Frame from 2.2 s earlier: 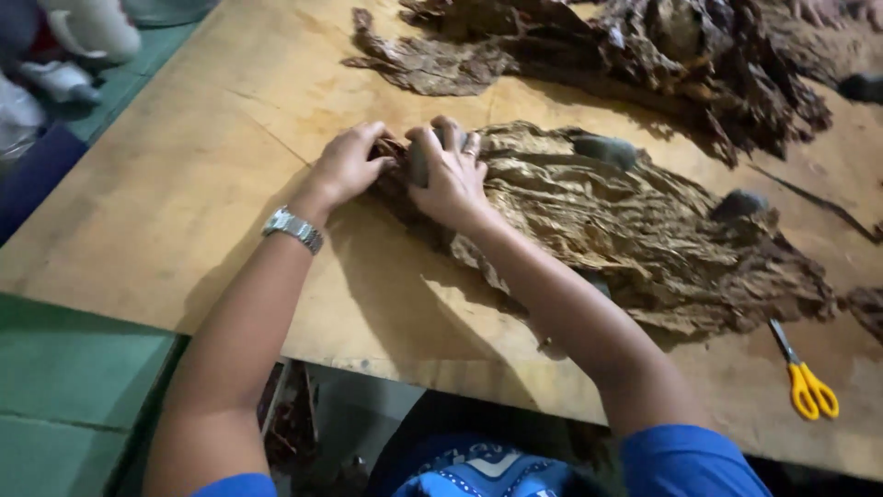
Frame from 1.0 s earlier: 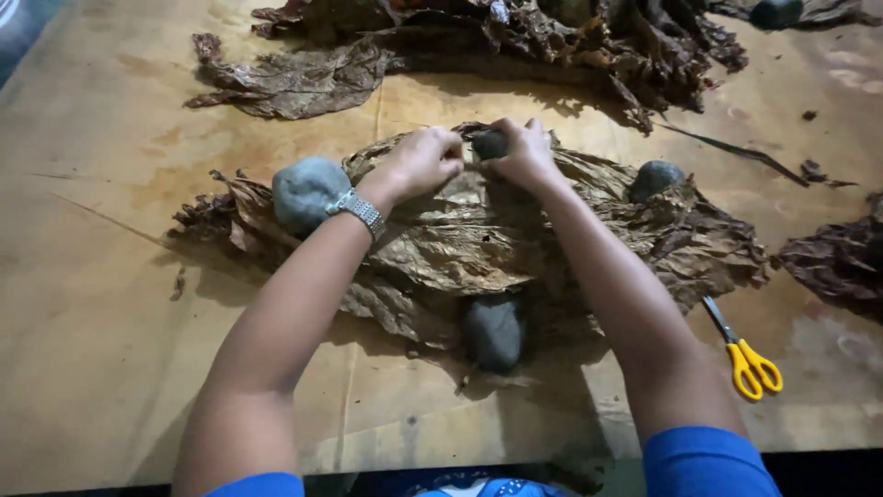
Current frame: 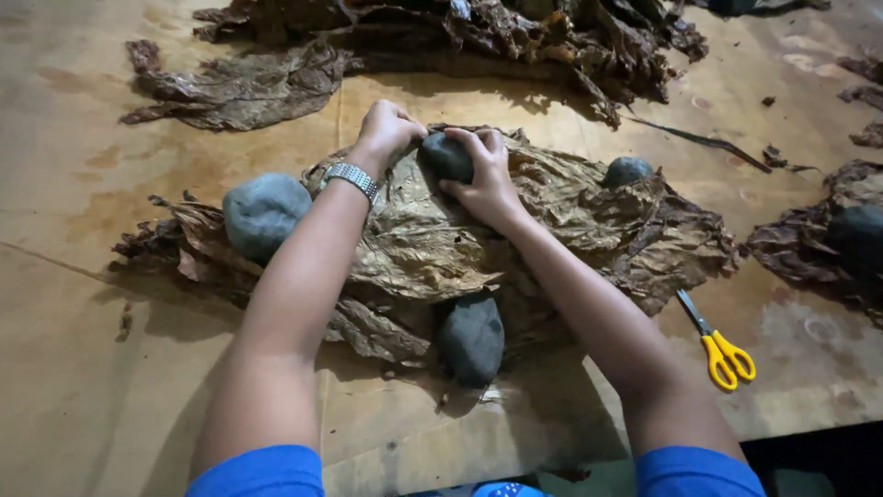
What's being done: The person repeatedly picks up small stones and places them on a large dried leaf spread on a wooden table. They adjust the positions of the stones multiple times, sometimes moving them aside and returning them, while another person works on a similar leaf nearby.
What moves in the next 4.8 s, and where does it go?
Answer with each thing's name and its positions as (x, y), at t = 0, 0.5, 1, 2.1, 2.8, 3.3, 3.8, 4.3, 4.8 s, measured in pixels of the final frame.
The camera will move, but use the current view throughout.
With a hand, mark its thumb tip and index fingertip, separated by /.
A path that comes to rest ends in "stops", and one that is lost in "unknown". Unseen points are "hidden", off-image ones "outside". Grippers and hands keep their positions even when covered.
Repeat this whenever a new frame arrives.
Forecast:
dark oblong stone: (472, 340) (472, 340) (472, 340) (460, 327) (595, 298) (475, 311) (471, 315) (491, 331) (491, 331)
broad tan dried leaf: (448, 237) (437, 225) (433, 240) (472, 224) (459, 246) (452, 242) (443, 246) (457, 238) (464, 240)
left hand: (423, 134)/(423, 131) (384, 136)/(373, 141) (385, 124)/(378, 106) (448, 264)/(447, 259) (457, 319)/(470, 309) (473, 399)/(465, 395) (351, 334)/(359, 330) (330, 384)/(342, 378) (392, 378)/(404, 351)
right hand: (439, 188)/(446, 130) (443, 165)/(457, 120) (449, 175)/(457, 120) (441, 374)/(448, 313) (625, 293)/(607, 236) (446, 342)/(454, 283) (449, 352)/(447, 291) (345, 383)/(331, 310) (483, 299)/(456, 282)

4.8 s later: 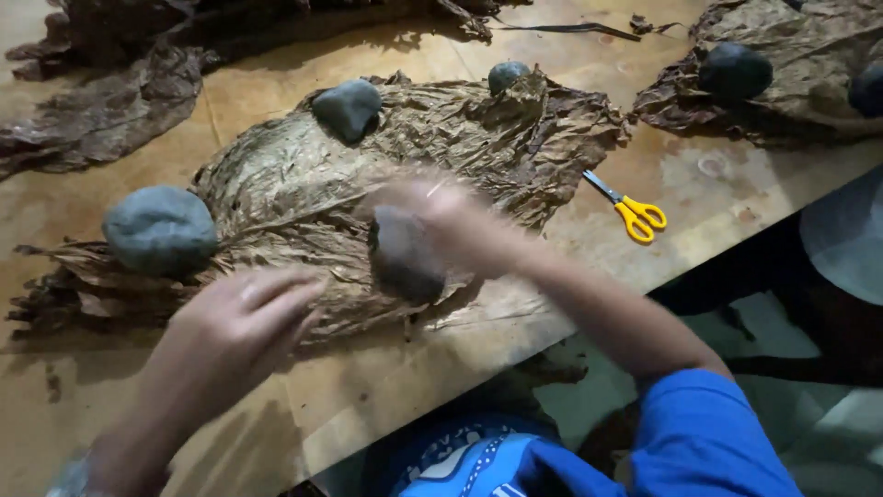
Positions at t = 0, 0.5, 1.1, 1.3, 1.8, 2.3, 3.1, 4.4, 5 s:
small round gray stone: (509, 79) (509, 79) (509, 79) (509, 79) (509, 79) (509, 79) (509, 79) (534, 119) (543, 114)
broad tan dried leaf: (373, 193) (373, 193) (373, 193) (361, 164) (357, 161) (362, 183) (353, 195) (401, 197) (413, 193)
left hand: (316, 315)/(321, 288) (507, 185)/(494, 132) (510, 104)/(494, 88) (509, 108)/(490, 99) (540, 48)/(540, 28) (551, 32)/(545, 32) (508, 178)/(512, 151) (447, 106)/(438, 96) (474, 93)/(466, 97)
right hand: (385, 222)/(356, 216) (506, 65)/(517, 48) (547, 63)/(565, 60) (530, 100)/(555, 63) (561, 60)/(552, 60) (596, 87)/(599, 83) (565, 63)/(562, 43) (517, 140)/(527, 94) (528, 137)/(540, 91)

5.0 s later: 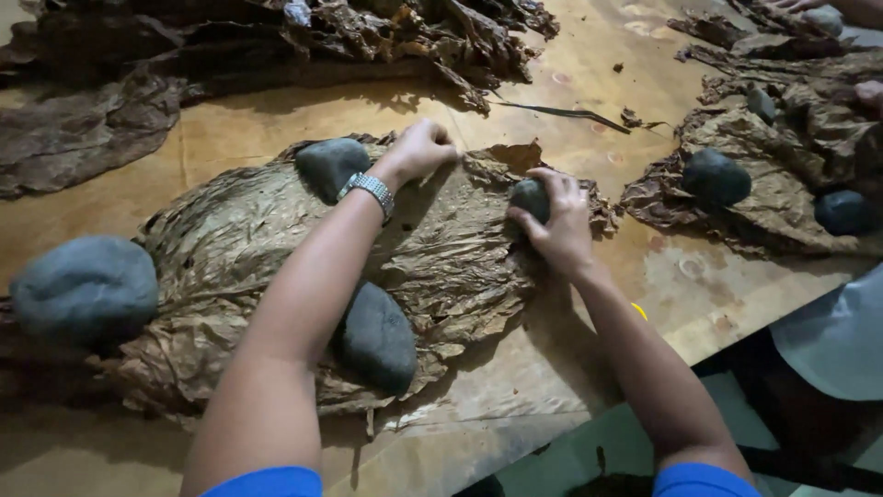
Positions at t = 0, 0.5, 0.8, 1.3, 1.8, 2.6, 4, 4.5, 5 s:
broad tan dried leaf: (386, 260) (387, 254) (389, 253) (360, 245) stops
long reddish-brown dried leaf: (90, 138) (90, 138) (90, 138) (90, 138) (90, 138) (90, 138) (90, 138) (51, 122) outside
left hand: (463, 161)/(455, 163) (465, 146)/(479, 141) (443, 136)/(450, 136) (470, 227)/(461, 172) (413, 242)/(416, 184) (268, 418)/(266, 343) outside unknown
right hand: (512, 216)/(530, 175) (485, 167)/(483, 142) (482, 167)/(483, 155) (499, 136)/(496, 132) (441, 207)/(468, 158) (415, 347)/(404, 268) (186, 173)/(165, 148) (99, 164)/(45, 126) (48, 58)/(33, 61)

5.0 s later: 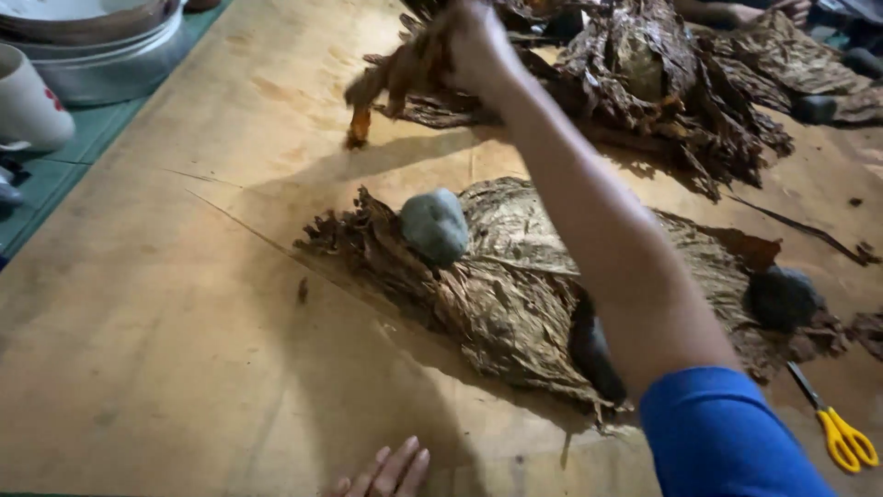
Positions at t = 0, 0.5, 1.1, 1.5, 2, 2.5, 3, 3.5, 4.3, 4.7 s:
long reddish-brown dried leaf: (421, 62) (406, 109) (646, 203) (606, 265) (655, 291) (716, 187) (751, 236) (748, 239) (744, 136) (696, 215)
left hand: (409, 492)/(425, 453) (408, 496)/(424, 453) (417, 483)/(438, 454) outside/(454, 488) (463, 351)/(481, 312) (412, 234)/(467, 181) (648, 237)/(659, 206) (666, 267)/(668, 244) (518, 173)/(570, 141) (571, 267)/(554, 197)
right hand: (457, 86)/(444, 85) (538, 114)/(532, 111) (823, 268)/(824, 268) (861, 323)/(823, 325) (852, 282)/(856, 283) outside (779, 377)/(784, 356) (816, 272)/(828, 256) outside (817, 309)/(812, 283)

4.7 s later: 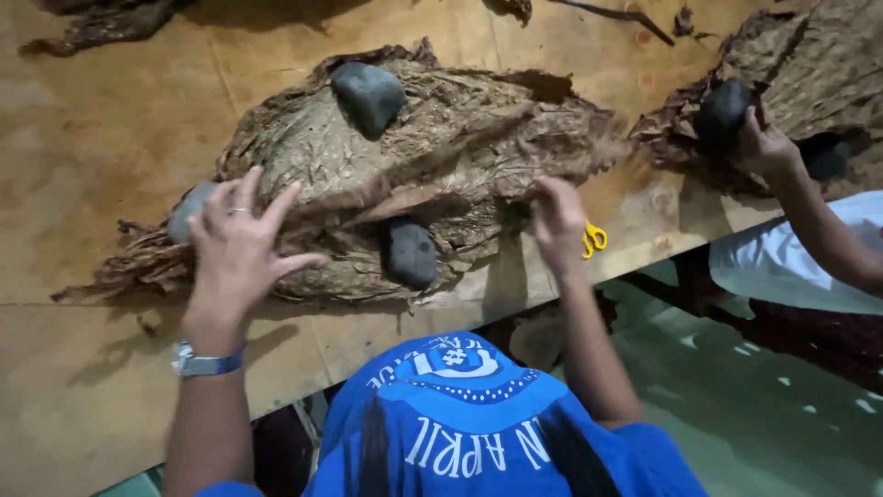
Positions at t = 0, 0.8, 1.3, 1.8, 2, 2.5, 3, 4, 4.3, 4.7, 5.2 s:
long reddish-brown dried leaf: (421, 179) (442, 197) (434, 181) (448, 190) (447, 188) (442, 186) (440, 193) (408, 183) (400, 183) (398, 195) (388, 200)
yellow-handled scissors: (590, 239) (590, 239) (590, 239) (590, 239) (589, 238) (616, 248) stops
left hand: (326, 267)/(295, 185) (455, 216)/(441, 192) (442, 136)/(440, 132) (429, 194)/(413, 168) (401, 181)/(393, 182) (414, 177)/(409, 179) (395, 155)/(400, 162) (390, 235)/(391, 240) (384, 243)/(381, 234) (367, 244)/(364, 253) (344, 270)/(327, 268)
right hand: (540, 201)/(539, 180) (546, 204)/(558, 202) (567, 199)/(575, 198) (569, 207)/(583, 198) (577, 228)/(594, 222) (552, 206)/(568, 187) (465, 238)/(463, 232) (404, 160)/(403, 152) (388, 163)/(384, 147) (397, 141)/(397, 140) (347, 154)/(351, 128)

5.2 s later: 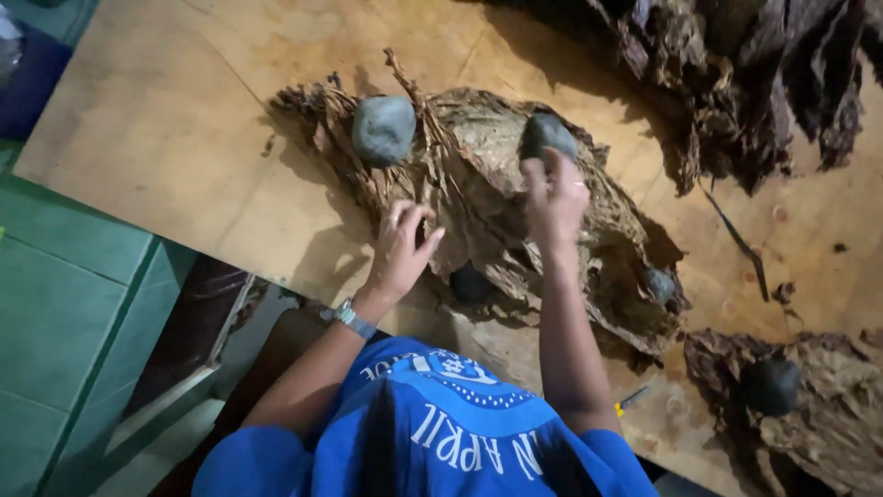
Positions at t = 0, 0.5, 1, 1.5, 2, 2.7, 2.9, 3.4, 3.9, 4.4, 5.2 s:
large round blue-gray stone: (384, 131) (384, 131) (384, 131) (377, 127) (431, 115) (384, 142) stops
triangular gray stone: (549, 138) (549, 138) (549, 138) (549, 138) (549, 138) (549, 138) (549, 138) (549, 138) (549, 138) (549, 138) (588, 122)
long reddish-brown dried leaf: (497, 221) (493, 222) (491, 238) (511, 247) (486, 250) (496, 237) (500, 242) (500, 242) (513, 249) (526, 231) (520, 222)
left hand: (441, 232)/(433, 220) (452, 174)/(426, 148) (408, 222)/(406, 194) (382, 199)/(382, 185) (389, 192)/(388, 177) (352, 170)/(337, 92) (335, 165)/(314, 86) (328, 175)/(316, 117) (475, 219)/(482, 185) (508, 188)/(497, 173) (524, 136)/(518, 141)
right hand: (525, 161)/(542, 150) (480, 195)/(481, 196) (461, 182)/(465, 172) (325, 149)/(351, 90) (408, 98)/(429, 65) (334, 154)/(373, 107) (324, 162)/(350, 112) (364, 177)/(383, 127) (554, 235)/(567, 228) (609, 174)/(612, 180) (565, 133)/(598, 104)

